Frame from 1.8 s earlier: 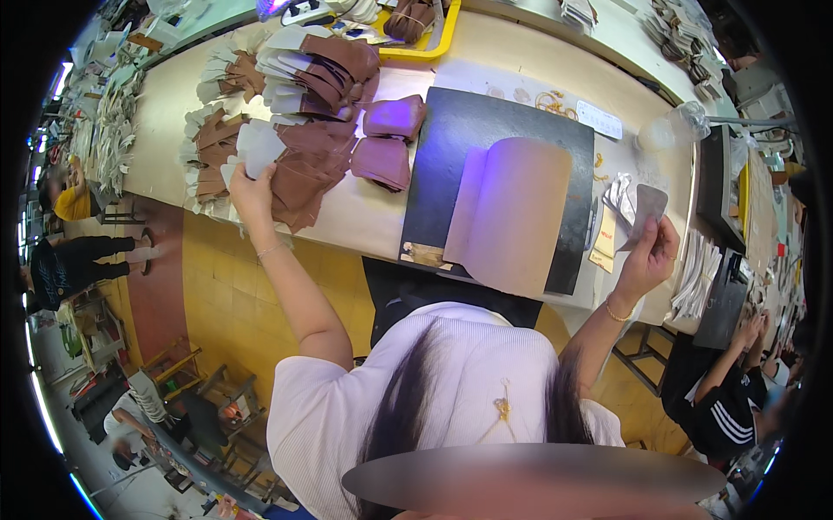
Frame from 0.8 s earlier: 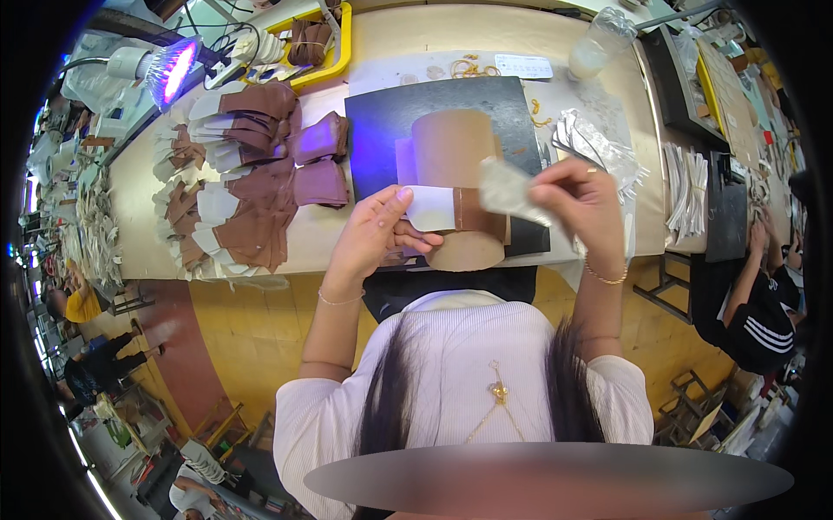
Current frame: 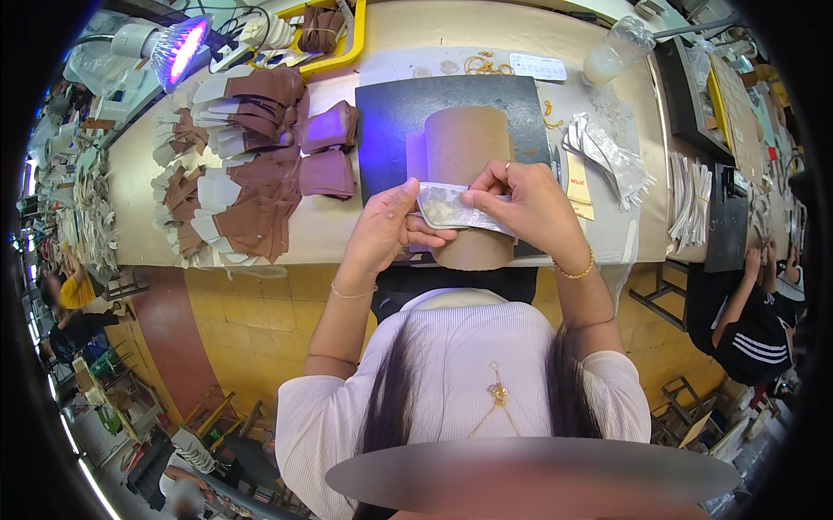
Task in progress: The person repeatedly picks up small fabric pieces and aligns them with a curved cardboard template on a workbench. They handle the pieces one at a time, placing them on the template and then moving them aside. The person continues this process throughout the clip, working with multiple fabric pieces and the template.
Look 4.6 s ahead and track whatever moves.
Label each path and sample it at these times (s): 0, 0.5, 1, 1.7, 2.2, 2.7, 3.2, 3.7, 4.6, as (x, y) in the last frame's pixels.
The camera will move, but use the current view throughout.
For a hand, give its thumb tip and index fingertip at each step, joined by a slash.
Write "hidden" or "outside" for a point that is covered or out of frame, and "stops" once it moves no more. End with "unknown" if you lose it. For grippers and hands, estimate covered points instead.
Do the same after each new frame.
brown leather piece with grey tip: (466, 190) (468, 193) (476, 195) (456, 206) (471, 208) (430, 85) (429, 108) stops
white fabric lining piece: (466, 208) (468, 210) (474, 210) (457, 209) (467, 222) (430, 97) stops
brown leather piece with grey tip: hidden hidden hidden hidden hidden hidden hidden (236, 226) (490, 230)
white fabric lining piece: hidden hidden hidden hidden hidden hidden (619, 153) (647, 167) (605, 145)
left hand: (408, 177)/(439, 193) (436, 198)/(442, 198) (426, 199)/(431, 200) (421, 203)/(423, 205) (424, 211)/(425, 212) (398, 85)/(385, 96) (199, 219)/(187, 227) (211, 214)/(207, 220) (409, 199)/(420, 188)
right hand: (467, 198)/(480, 194) (475, 204)/(485, 187) (510, 208)/(514, 170) (456, 268)/(441, 201) (565, 193)/(564, 163) (611, 158)/(619, 146) (630, 159)/(630, 153) (654, 171)/(656, 163) (621, 162)/(624, 146)

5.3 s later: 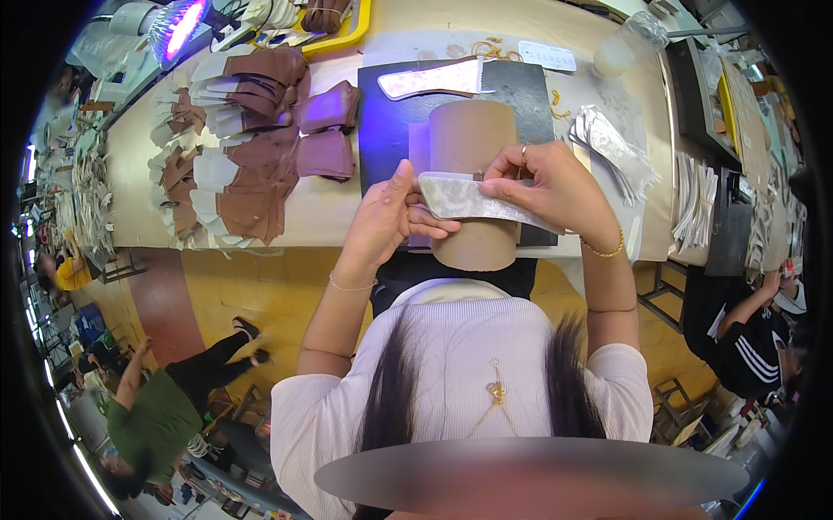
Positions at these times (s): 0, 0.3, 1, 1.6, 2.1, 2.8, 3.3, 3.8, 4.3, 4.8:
brown leather piece with grey tip: (478, 178) (478, 179) (480, 183) (476, 182) (468, 192) (437, 91) stops
white fabric lining piece: (482, 200) (482, 199) (480, 201) (475, 196) (467, 206) (438, 80) stops
brown leather piece with grey tip: hidden hidden hidden hidden hidden hidden hidden (242, 205) (246, 196) (260, 209)
white fabric lining piece: hidden hidden hidden hidden hidden hidden (616, 152) (626, 166) (608, 162) (596, 155)
left hand: (398, 157)/(441, 182) (404, 158)/(443, 185) (424, 189)/(430, 193) (414, 195)/(419, 198) (416, 187)/(422, 193) (352, 85)/(335, 78) (208, 196)/(190, 202) (229, 195)/(220, 201) (230, 188)/(220, 187) (240, 205)/(240, 192)
right hand: (486, 187)/(493, 181) (485, 184)/(494, 181) (528, 197)/(528, 156) (431, 293)/(403, 220) (528, 241)/(537, 183) (610, 156)/(616, 143) (622, 149)/(626, 148) (629, 150)/(631, 152) (612, 146)/(613, 144) (602, 145)/(603, 145)

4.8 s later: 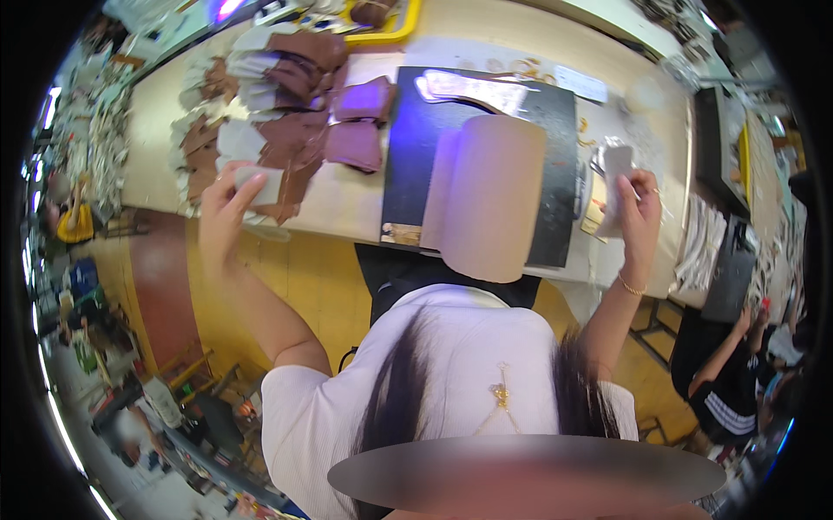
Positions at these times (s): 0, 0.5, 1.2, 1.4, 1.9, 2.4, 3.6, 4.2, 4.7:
brown leather piece with grey tip: (281, 187) (494, 217) (495, 201) (494, 201) (502, 207) (484, 214) (477, 77) (476, 102) (476, 102)
white fabric lining piece: (614, 186) (607, 203) (492, 220) (492, 219) (498, 225) (486, 221) (475, 89) stops
brown leather piece with grey tip: hidden hidden hidden hidden hidden hidden hidden (269, 150) (268, 175)
left hand: (263, 179)/(264, 167) (462, 192)/(467, 200) (444, 171)/(461, 205) (461, 198)/(465, 208) (448, 202)/(453, 206) (439, 208)/(446, 211) (442, 73)/(422, 70) (254, 148)/(233, 145) (242, 147)/(252, 155)
right hand: (621, 177)/(622, 177) (616, 198)/(615, 195) (492, 207)/(503, 204) (490, 207)/(503, 202) (531, 225)/(538, 189) (477, 268)/(486, 188) (636, 193)/(643, 180) (638, 193)/(643, 192) (643, 194)/(647, 196)

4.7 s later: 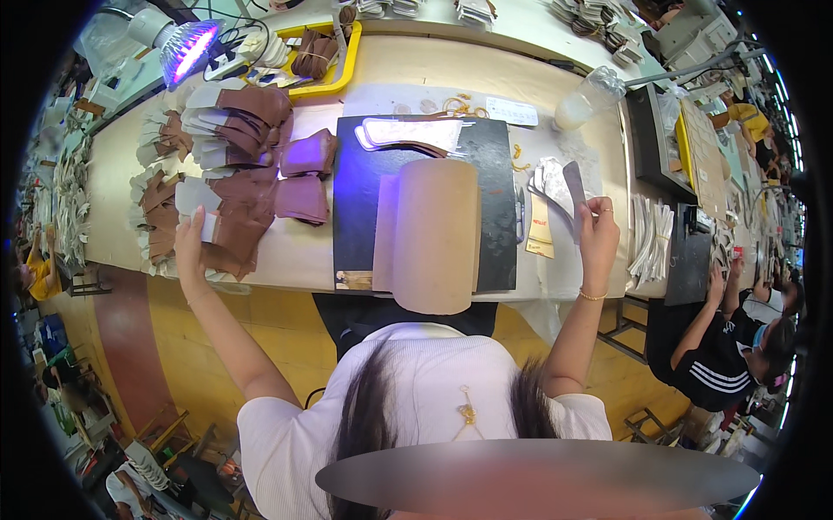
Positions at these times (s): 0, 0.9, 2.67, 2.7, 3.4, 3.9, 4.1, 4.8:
brown leather piece with grey tip: (224, 231) (443, 250) (436, 242) (435, 243) (433, 239) (460, 104) (423, 124) (425, 121)
white fabric lining piece: (575, 192) (519, 231) (435, 259) (435, 260) (430, 256) (456, 122) (420, 135) (420, 136)
white fabric lining piece: hidden hidden hidden hidden hidden hidden (561, 186) (588, 200)
left hand: (198, 205)/(207, 212) (407, 228)/(416, 234) (389, 244)/(389, 251) (388, 244)/(389, 251) (390, 246)/(390, 251) (393, 117)/(384, 122) (374, 116)/(353, 108) (193, 225)/(176, 229)
right hand: (584, 205)/(588, 206) (536, 227)/(540, 226) (471, 246)/(489, 200) (466, 251)/(484, 202) (479, 277)/(469, 214) (574, 201)/(579, 187) (565, 207)/(571, 191) (594, 202)/(598, 198)

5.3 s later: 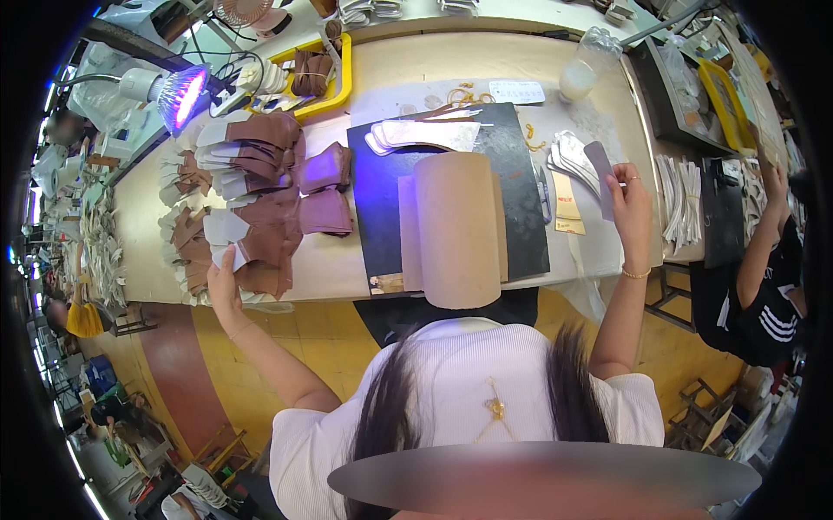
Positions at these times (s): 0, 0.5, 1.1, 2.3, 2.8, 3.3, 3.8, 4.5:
brown leather piece with grey tip: (254, 265) (412, 238) (466, 233) (460, 233) (468, 232) (456, 227) (428, 126) (429, 139)
white fabric lining piece: (601, 175) (591, 154) (468, 252) (460, 248) (461, 242) (454, 243) (427, 139) (431, 126)
left hand: (227, 246)/(229, 245) (340, 262)/(352, 250) (409, 221)/(436, 248) (407, 247)/(410, 255) (403, 245)/(407, 250) (412, 239)/(417, 243) (394, 137)/(374, 132) (424, 148)/(416, 115)
right hand: (609, 175)/(613, 172) (605, 158)/(605, 150) (482, 240)/(490, 236) (500, 241)/(504, 206) (432, 310)/(412, 244) (509, 263)/(504, 204) (590, 211)/(577, 180) (592, 166)/(596, 151)

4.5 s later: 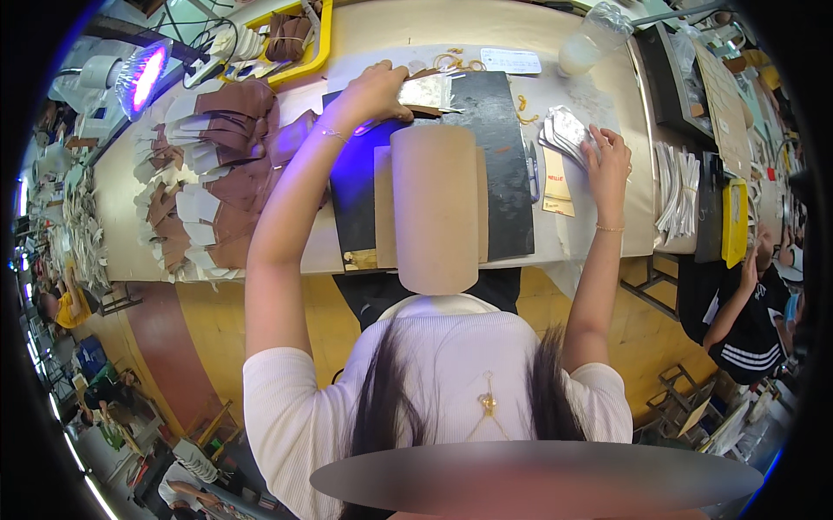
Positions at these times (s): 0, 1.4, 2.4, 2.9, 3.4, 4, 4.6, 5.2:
brown leather piece with grey tip: hidden (212, 211) (438, 202) (435, 202) (439, 201) (434, 204) (427, 212) (458, 230)
white fabric lining piece: hidden (609, 156) (453, 223) (444, 223) (442, 222) (432, 223) (427, 222) (524, 209)
left hand: (406, 115)/(400, 80) (173, 203)/(181, 197) (368, 187)/(406, 204) (384, 196)/(412, 211) (398, 210)/(411, 211) (387, 209)/(402, 214) (382, 222)/(394, 226) (388, 263)/(407, 257)
right hand: (587, 145)/(592, 130) (613, 153)/(617, 145) (460, 212)/(465, 207) (448, 212)/(454, 205) (456, 220)/(460, 199) (465, 205)/(488, 149) (420, 293)/(405, 218) (630, 217)/(561, 150)

